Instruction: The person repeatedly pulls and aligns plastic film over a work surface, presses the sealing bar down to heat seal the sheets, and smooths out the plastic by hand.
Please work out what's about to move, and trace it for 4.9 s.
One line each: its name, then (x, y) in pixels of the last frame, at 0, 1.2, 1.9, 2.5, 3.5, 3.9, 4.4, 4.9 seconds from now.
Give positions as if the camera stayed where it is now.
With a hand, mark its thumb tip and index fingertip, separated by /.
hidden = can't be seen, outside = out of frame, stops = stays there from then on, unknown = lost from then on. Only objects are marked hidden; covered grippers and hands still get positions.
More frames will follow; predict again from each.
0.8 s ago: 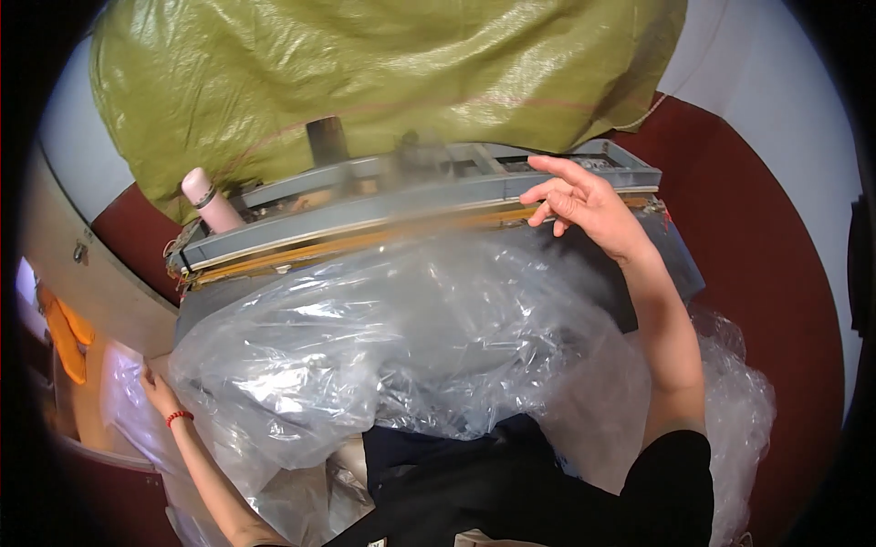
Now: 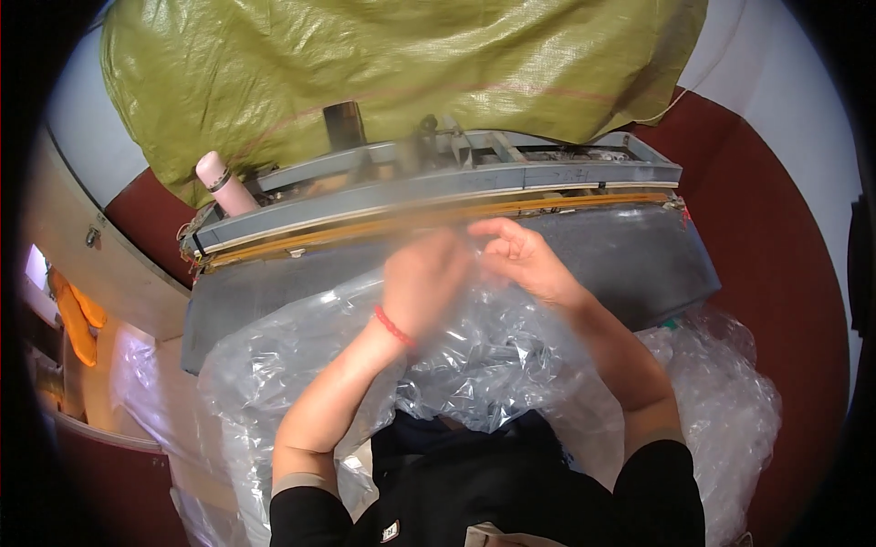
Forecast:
clear plastic film sheet: (438, 353) (405, 350) (542, 318) (524, 318) (426, 402) (440, 384) (431, 354) (444, 364)
left hand: (466, 257)/(456, 255) (143, 276)/(141, 276) (359, 238)/(365, 236) (655, 374)/(648, 349) (131, 354)/(122, 328) (312, 377)/(316, 323) (300, 308)/(294, 285) (304, 283)/(293, 291)
right hand: (485, 262)/(478, 258) (719, 262)/(719, 264) (694, 245)/(696, 253) (698, 243)/(698, 250) (702, 247)/(703, 249) (706, 246)/(705, 251) (707, 248)/(704, 250) (738, 261)/(731, 264)

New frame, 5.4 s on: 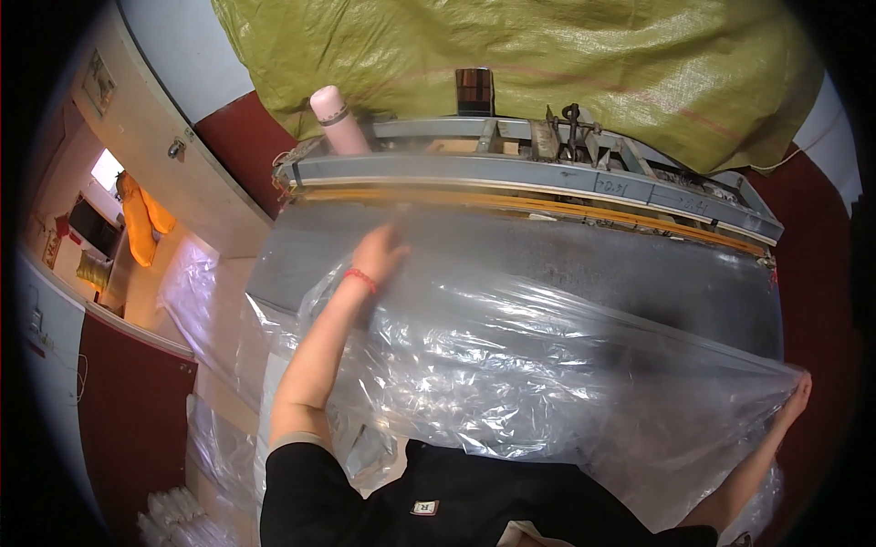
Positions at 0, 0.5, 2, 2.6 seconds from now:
clear plastic film sheet: (520, 376) (570, 317) (516, 332) (511, 367)
left hand: (407, 250)/(398, 238) (340, 196)/(341, 203) (352, 233)/(353, 231) (369, 378)/(372, 376)
right hand: (806, 377)/(807, 370) (784, 271)/(780, 272) (774, 239)/(781, 229) (616, 245)/(619, 247)

